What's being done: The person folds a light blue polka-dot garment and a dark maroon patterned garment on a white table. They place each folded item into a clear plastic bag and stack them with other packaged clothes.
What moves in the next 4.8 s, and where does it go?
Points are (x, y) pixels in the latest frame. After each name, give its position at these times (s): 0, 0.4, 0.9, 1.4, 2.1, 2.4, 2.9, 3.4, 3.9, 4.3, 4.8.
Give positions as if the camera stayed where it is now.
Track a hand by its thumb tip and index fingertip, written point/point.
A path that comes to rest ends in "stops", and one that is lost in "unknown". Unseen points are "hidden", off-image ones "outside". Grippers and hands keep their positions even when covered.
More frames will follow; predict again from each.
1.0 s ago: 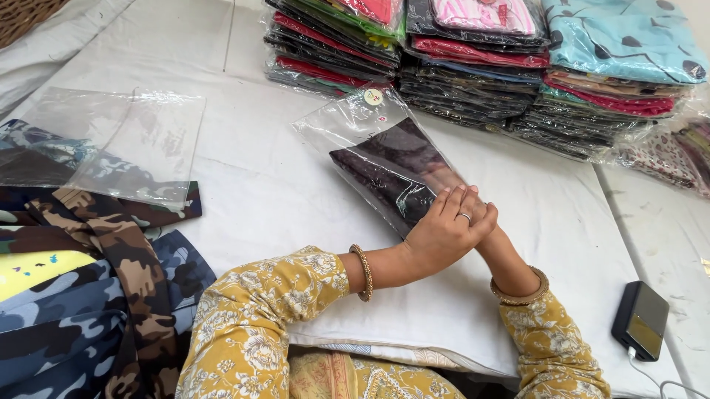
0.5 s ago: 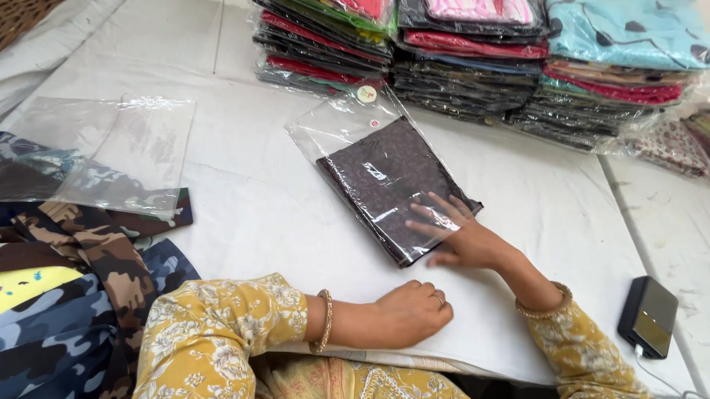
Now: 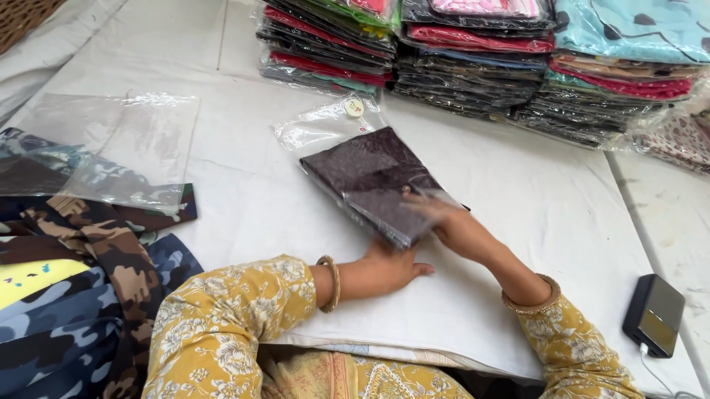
dark maroon patterned garment: (379, 183) (355, 154) (351, 152) (355, 156) (352, 173) (350, 173) (353, 173) (357, 170) (356, 170) (355, 173) (353, 182)
clear plastic bag with round sticker: (366, 168) (362, 167) (364, 172) (364, 177) (364, 191) (361, 193) (366, 190) (369, 186) (370, 190) (367, 192) (365, 200)
left hand: (431, 272)/(413, 235) (436, 268)/(414, 224) (437, 322)/(436, 276) (382, 120)/(369, 128) (371, 147)/(371, 128) (371, 153)/(371, 126) (375, 161)/(379, 133) (362, 162)/(365, 130) (381, 153)/(384, 154) (384, 168)/(387, 163) (386, 167)/(392, 153)
right hand: (425, 220)/(407, 204) (390, 196)/(363, 174) (381, 208)/(365, 178) (380, 196)/(392, 174) (361, 260)/(337, 234) (389, 223)/(401, 183) (381, 213)/(393, 174) (380, 201)/(396, 167) (364, 229)/(362, 188) (357, 264)/(338, 227) (390, 226)/(404, 189)

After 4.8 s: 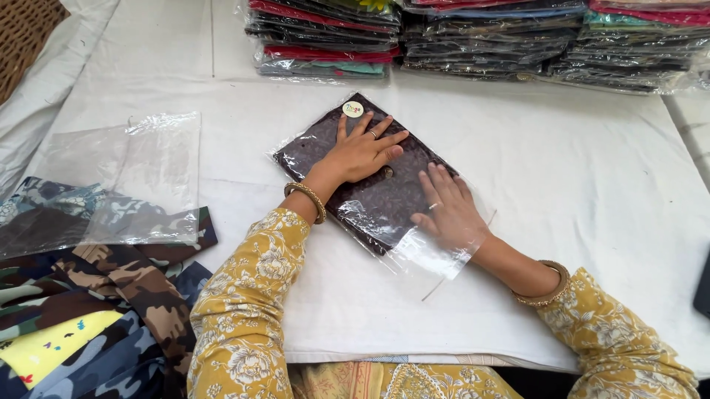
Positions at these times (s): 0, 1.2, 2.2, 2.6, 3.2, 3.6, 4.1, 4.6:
dark maroon patterned garment: (367, 173) (365, 164) (414, 166) (411, 160) (434, 139) (434, 143) (445, 156) (439, 158)
clear plastic bag with round sticker: (382, 192) (378, 186) (413, 188) (414, 187) (438, 165) (432, 160) (444, 160) (438, 162)
left hand: (401, 150)/(405, 133) (325, 115)/(317, 93) (470, 101)/(466, 49) (344, 226)/(367, 164) (351, 183)/(385, 162) (370, 211)/(367, 208) (379, 188)/(376, 193) (386, 173)/(376, 185)
right hand: (413, 212)/(423, 170) (410, 206)/(403, 168) (511, 119)/(498, 119) (458, 216)/(451, 177) (506, 185)/(505, 170) (480, 210)/(470, 201) (485, 184)/(482, 183) (480, 180)/(490, 178)

